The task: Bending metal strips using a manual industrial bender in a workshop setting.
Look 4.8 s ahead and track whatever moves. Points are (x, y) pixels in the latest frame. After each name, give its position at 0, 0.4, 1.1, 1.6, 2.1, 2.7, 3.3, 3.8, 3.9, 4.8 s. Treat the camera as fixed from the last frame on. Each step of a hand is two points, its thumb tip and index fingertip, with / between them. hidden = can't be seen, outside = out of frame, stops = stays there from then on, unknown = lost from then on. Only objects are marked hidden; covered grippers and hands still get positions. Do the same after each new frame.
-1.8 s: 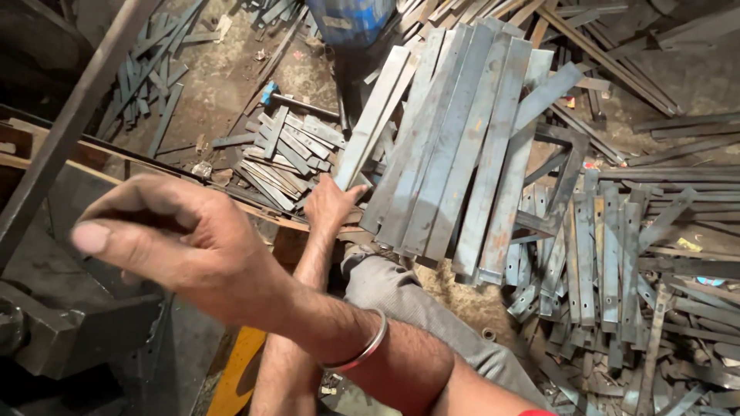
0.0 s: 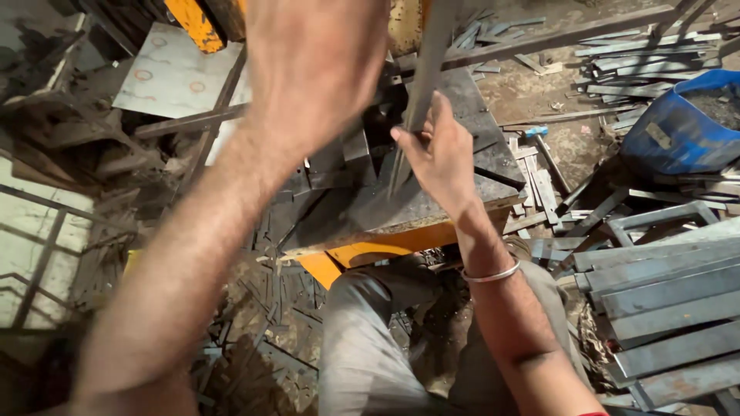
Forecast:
bunch of flat steel strips: (421, 98) (388, 81) (338, 95) (415, 180) (415, 181) (409, 182) (409, 179) (409, 182) (415, 179) (415, 179)
right hand: (395, 129)/(423, 90) (389, 162)/(405, 113) (380, 177)/(394, 142) (447, 190)/(443, 164) (440, 188)/(442, 161) (455, 185)/(463, 161) (454, 180)/(460, 154) (458, 176)/(468, 146) (474, 156)/(482, 131) (708, 324)/(717, 328)

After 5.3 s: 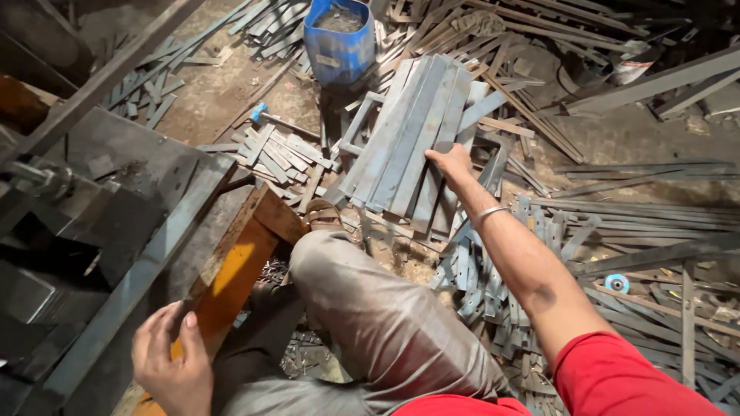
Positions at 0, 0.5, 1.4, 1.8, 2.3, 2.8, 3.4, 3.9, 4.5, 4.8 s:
bunch of flat steel strips: (441, 150) (436, 151) (408, 157) (238, 275) (183, 279) (191, 269) (173, 277) stops
left hand: (190, 312)/(180, 307) (210, 295)/(201, 284) (369, 238)/(353, 213) (219, 308)/(162, 302) (133, 376)/(99, 370) (126, 378)/(107, 376) (140, 351)/(128, 350) (229, 300)/(217, 290) (207, 319)/(197, 310) (180, 335)/(170, 328)
right hand: (428, 153)/(442, 153) (428, 155)/(435, 156) (407, 173)/(408, 170) (305, 253)/(289, 225) (196, 285)/(168, 270) (216, 254)/(216, 229) (331, 175)/(343, 160) (390, 137)/(422, 129) (416, 128)/(429, 132) (407, 131)/(418, 132)

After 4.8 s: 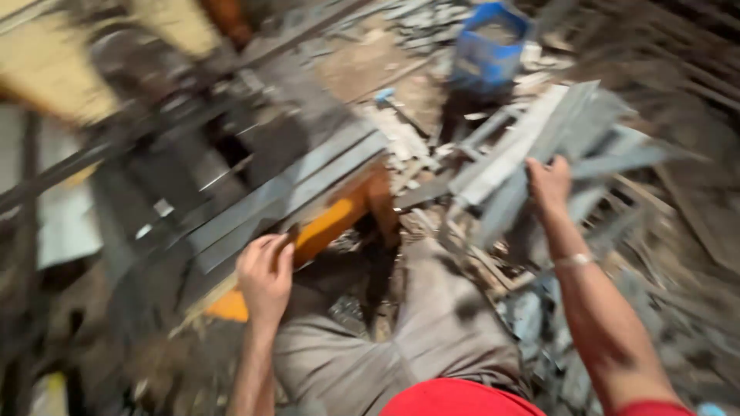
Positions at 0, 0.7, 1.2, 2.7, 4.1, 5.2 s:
bunch of blue-grey steel strips: (536, 162) (283, 226) (255, 199) (276, 178) (260, 179) (260, 179)
bunch of grey steel strips: hidden hidden hidden hidden (556, 170) (425, 135)
left hand: (288, 247)/(283, 238) (227, 285)/(183, 272) (205, 243)/(192, 231) (207, 244)/(189, 222) (231, 240)/(219, 234) (303, 226)/(287, 196)
right hand: (529, 159)/(538, 164) (318, 220)/(306, 210) (276, 186)/(278, 187) (337, 155)/(329, 120) (547, 159)/(553, 168) (433, 184)/(436, 154)

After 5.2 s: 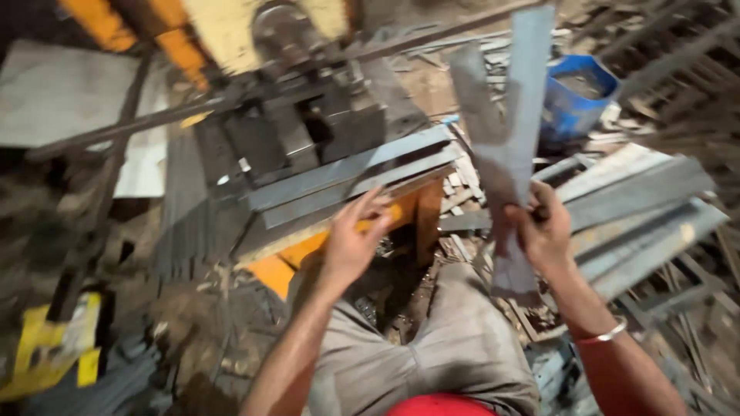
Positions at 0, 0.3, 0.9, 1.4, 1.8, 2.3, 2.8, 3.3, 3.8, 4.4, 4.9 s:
bunch of grey steel strips: (511, 162) (331, 108) (299, 109) (251, 144) (357, 206) (379, 181) (368, 184) (355, 180) stops
left hand: (385, 214)/(376, 183) (367, 128)/(317, 103) (309, 93)/(273, 78) (264, 128)/(211, 130) (308, 196)/(302, 200) (331, 205)/(341, 209) (308, 221)/(301, 205) (303, 219)/(291, 199) (315, 200)/(300, 185) (314, 205)/(297, 190) (315, 202)/(298, 192)
right hand: (511, 208)/(521, 182) (365, 180)/(376, 152) (325, 155)/(317, 127) (334, 182)/(336, 162) (381, 215)/(373, 185) (402, 187)/(391, 165) (394, 191)/(387, 162) (415, 190)/(430, 155) (574, 229)/(588, 227) (591, 232)/(580, 199) (599, 224)/(592, 214)

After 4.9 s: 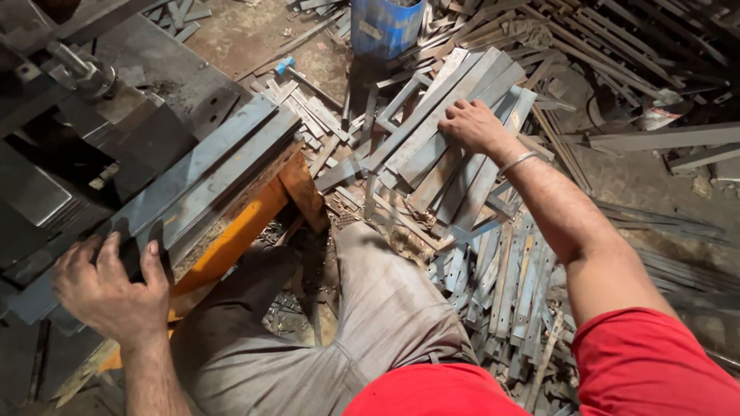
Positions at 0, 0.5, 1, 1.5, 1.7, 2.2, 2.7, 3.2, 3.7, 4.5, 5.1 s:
bunch of long steel strips: (454, 127) (454, 127) (454, 127) (460, 127) (481, 123) (121, 94) outside outside (181, 259) (153, 225) (142, 230)
left hand: (149, 254)/(120, 252) (151, 254)/(124, 252) (143, 253)/(118, 248) (150, 245)/(121, 245) (150, 242)/(114, 242) (174, 225)/(76, 154) (28, 219)/(45, 215) outside (163, 234)/(190, 223) (123, 282)/(71, 268) (113, 289)/(72, 270)
right hand: (455, 133)/(446, 126) (451, 138)/(441, 128) (455, 151)/(445, 125) (460, 133)/(458, 129) (466, 93)/(471, 84) (143, 131)/(152, 113) outside (61, 314)/(13, 221) (279, 236)/(268, 199) (261, 164)/(236, 140) (254, 169)/(219, 117)

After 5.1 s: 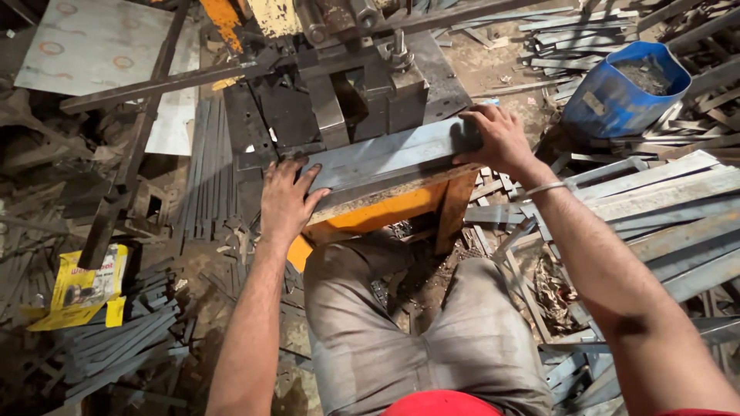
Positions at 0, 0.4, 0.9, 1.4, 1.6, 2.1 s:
bunch of long steel strips: (387, 163) (414, 156) stops
left hand: (329, 193)/(317, 166) (356, 186)/(341, 155) (518, 253)/(508, 207) (434, 212)/(434, 193) (495, 263)/(517, 260) (464, 226)/(459, 214)
right hand: (458, 165)/(461, 115) (518, 212)/(542, 184) (581, 260)/(569, 247) (578, 263)/(516, 218) (511, 275)/(519, 215) (521, 338)/(505, 343)

